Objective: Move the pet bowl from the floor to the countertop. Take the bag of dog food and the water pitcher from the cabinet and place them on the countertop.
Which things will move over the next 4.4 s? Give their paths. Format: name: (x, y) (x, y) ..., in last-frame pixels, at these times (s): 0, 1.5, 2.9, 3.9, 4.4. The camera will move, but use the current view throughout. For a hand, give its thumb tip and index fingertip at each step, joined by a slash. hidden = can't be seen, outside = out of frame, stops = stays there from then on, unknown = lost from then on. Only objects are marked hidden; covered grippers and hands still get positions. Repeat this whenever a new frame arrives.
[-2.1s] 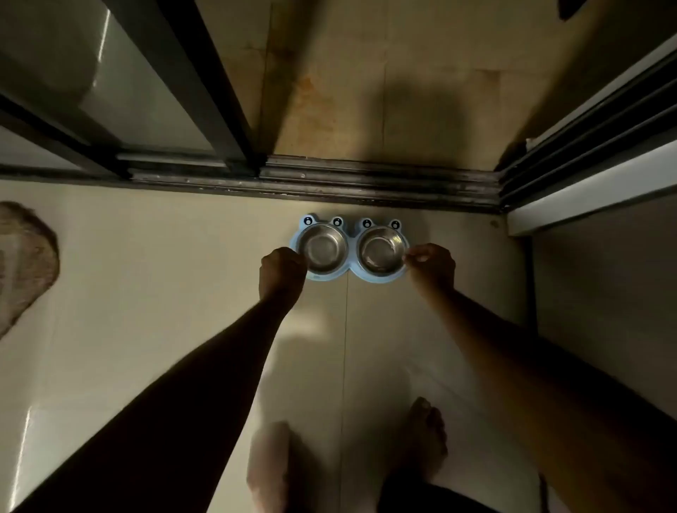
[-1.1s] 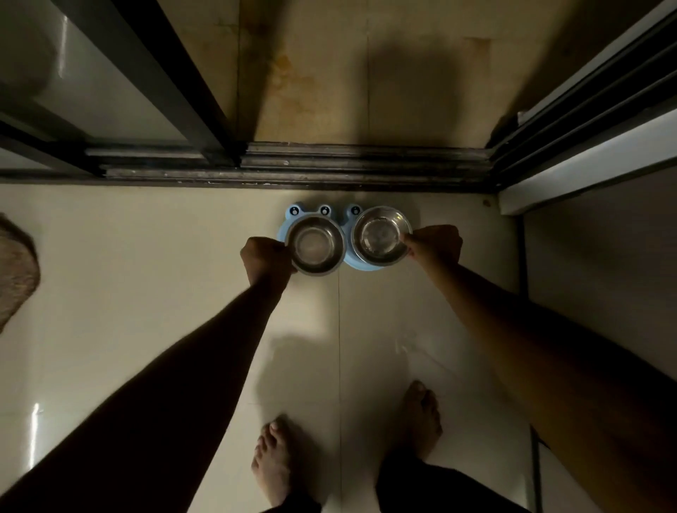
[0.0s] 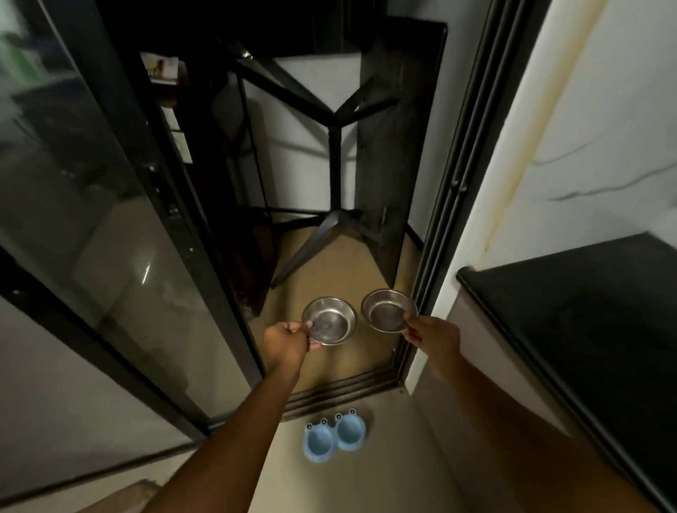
steel pet bowl: (329, 320) (644, 314) (622, 304) stops
steel pet bowl: (388, 311) outside outside stops
left hand: (312, 326)/(310, 332) (625, 300)/(620, 299) outside unknown
right hand: (405, 319)/(409, 325) outside outside unknown

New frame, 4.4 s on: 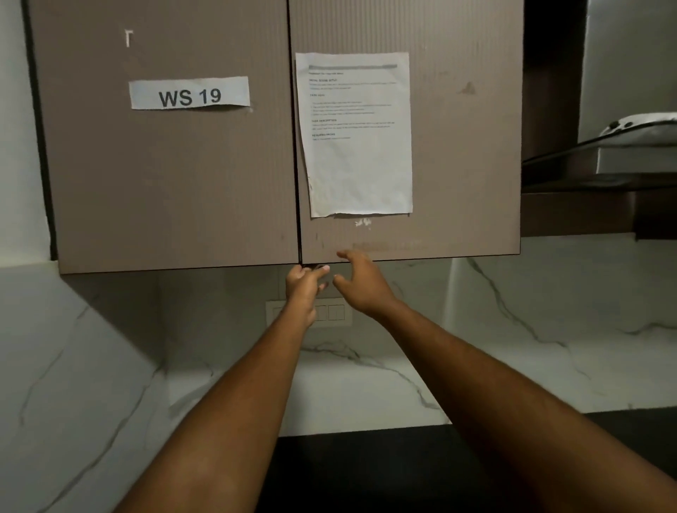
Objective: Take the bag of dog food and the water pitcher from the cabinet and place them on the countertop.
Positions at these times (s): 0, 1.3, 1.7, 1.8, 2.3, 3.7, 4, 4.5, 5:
brown cabinet door with paper sheet: (407, 122) (580, 67) outside outside outside (549, 145) stops
left hand: (330, 271)/(312, 266) (515, 276)/(541, 313) outside outside outside (421, 236)/(416, 223) (363, 218)/(357, 210) (352, 216)/(332, 207) (364, 203)/(335, 207)
right hand: (334, 276)/(339, 251) (557, 235)/(601, 180) outside outside outside (430, 223)/(442, 202) (391, 202)/(396, 188) (373, 213)/(383, 192) (364, 204)/(382, 182)

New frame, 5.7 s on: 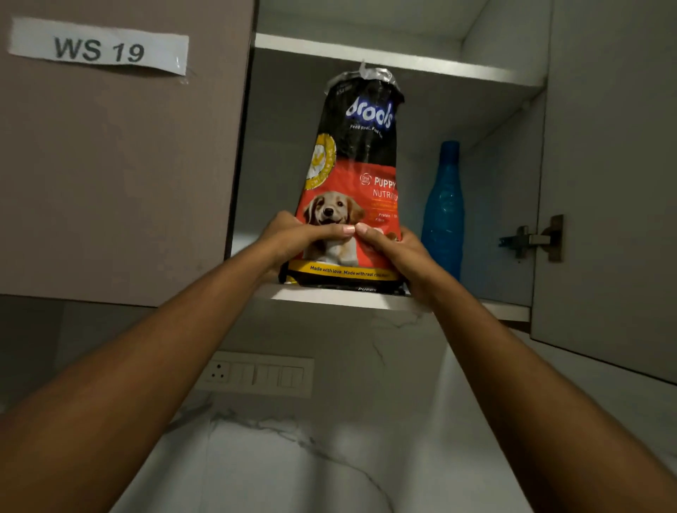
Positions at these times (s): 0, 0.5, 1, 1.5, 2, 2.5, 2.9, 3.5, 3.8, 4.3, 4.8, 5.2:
red and black dog food bag: (351, 182) (327, 173) (282, 443) outside outside outside outside stops
left hand: (353, 232)/(335, 231) (311, 250)/(285, 239) outside outside outside outside outside (439, 494)/(426, 440) (422, 350)/(427, 321) (436, 265)/(429, 243) (436, 247)/(448, 239) (441, 234)/(428, 239)
right hand: (354, 231)/(360, 230) (327, 260)/(355, 238) outside outside outside outside outside (439, 480)/(459, 416) (447, 335)/(474, 293) (452, 253)/(476, 226) (421, 250)/(443, 243) (429, 243)/(446, 250)

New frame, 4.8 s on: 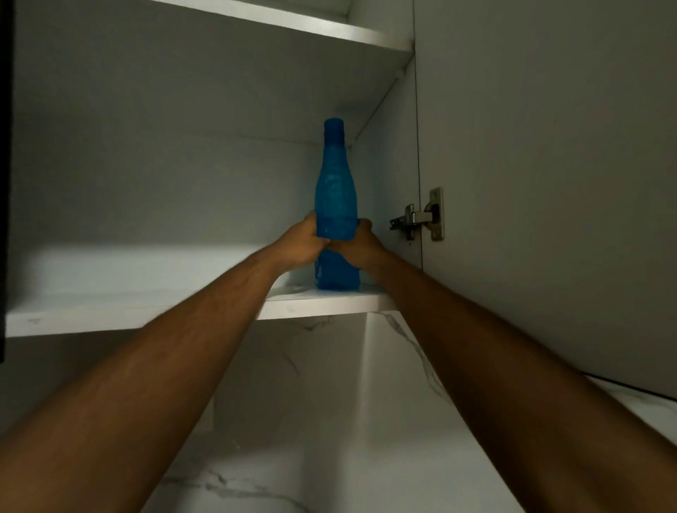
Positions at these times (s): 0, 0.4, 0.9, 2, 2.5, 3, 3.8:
blue water bottle: (336, 208) (334, 200) (313, 172) outside outside outside outside
left hand: (328, 237)/(340, 227) (326, 221)/(317, 229) (295, 208)/(300, 222) outside outside outside outside
right hand: (316, 242)/(345, 232) (315, 233)/(340, 240) (291, 226)/(326, 216) outside outside outside outside

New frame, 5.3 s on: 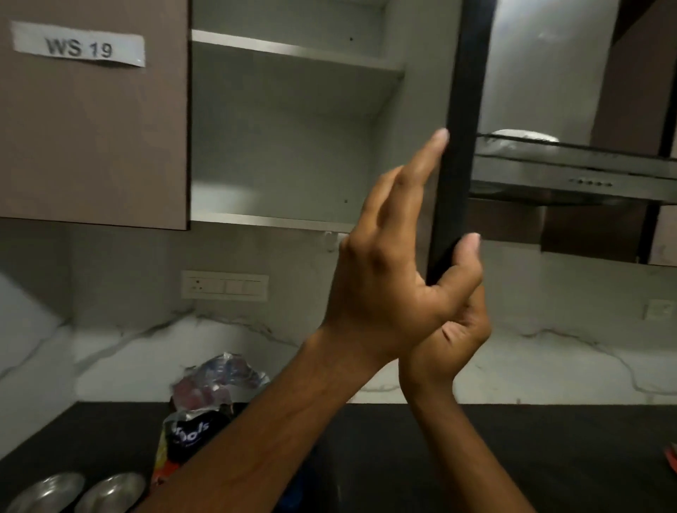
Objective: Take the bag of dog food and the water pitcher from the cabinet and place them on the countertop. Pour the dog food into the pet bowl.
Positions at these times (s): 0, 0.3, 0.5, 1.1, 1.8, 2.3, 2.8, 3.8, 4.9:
brown cabinet door with paper sheet: (444, 111) (304, 122) (260, 113) (242, 128) (222, 169) (193, 249) (193, 249) hidden hidden
red and black dog food bag: (201, 428) (201, 428) (201, 428) (201, 428) (201, 428) (201, 428) (201, 428) (194, 452) (191, 452)
orange plastic bowl: (206, 408) (206, 408) (206, 408) (206, 408) (206, 408) (206, 408) (210, 413) (201, 427) (203, 414)
left hand: (466, 229)/(424, 143) (279, 209)/(235, 145) (213, 208)/(174, 152) (198, 228)/(198, 189) (222, 261)/(212, 216) (181, 358)/(185, 351) (178, 392)/(170, 410) (167, 415)/(163, 438) (165, 417)/(161, 436)

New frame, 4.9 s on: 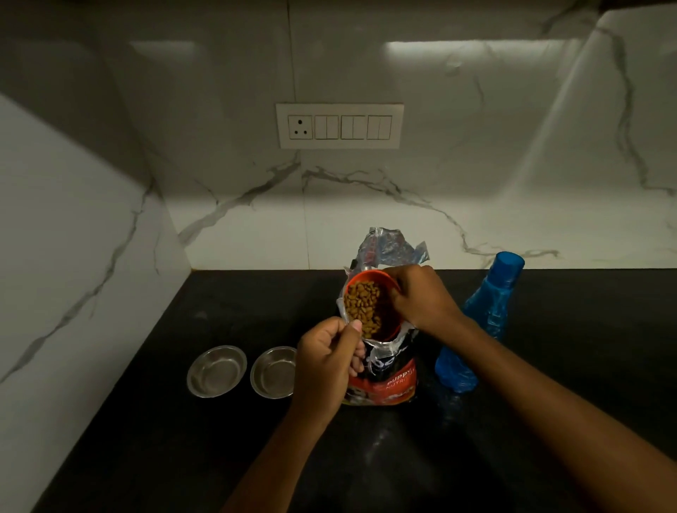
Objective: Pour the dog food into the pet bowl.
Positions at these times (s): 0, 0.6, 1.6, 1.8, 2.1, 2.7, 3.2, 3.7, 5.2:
red and black dog food bag: (383, 354) (386, 350) (359, 338) stops
orange plastic bowl: (372, 305) (374, 297) (317, 247) (238, 263) (201, 312) (216, 349) (214, 350) (214, 344) (202, 345)
left hand: (353, 322)/(360, 349) (355, 314)/(363, 340) (259, 251)/(278, 278) (190, 258)/(208, 277) (161, 318)/(170, 319) (190, 355)/(190, 357) (189, 361)/(189, 359) (194, 350)/(193, 351) (183, 356)/(180, 362)
right hand: (395, 288)/(378, 282) (399, 280)/(378, 267) (346, 254)/(330, 241) (276, 263)/(258, 248) (234, 311)/(220, 311) (225, 327)/(223, 319) (231, 330)/(219, 313) (229, 323)/(220, 304) (225, 343)/(208, 316)

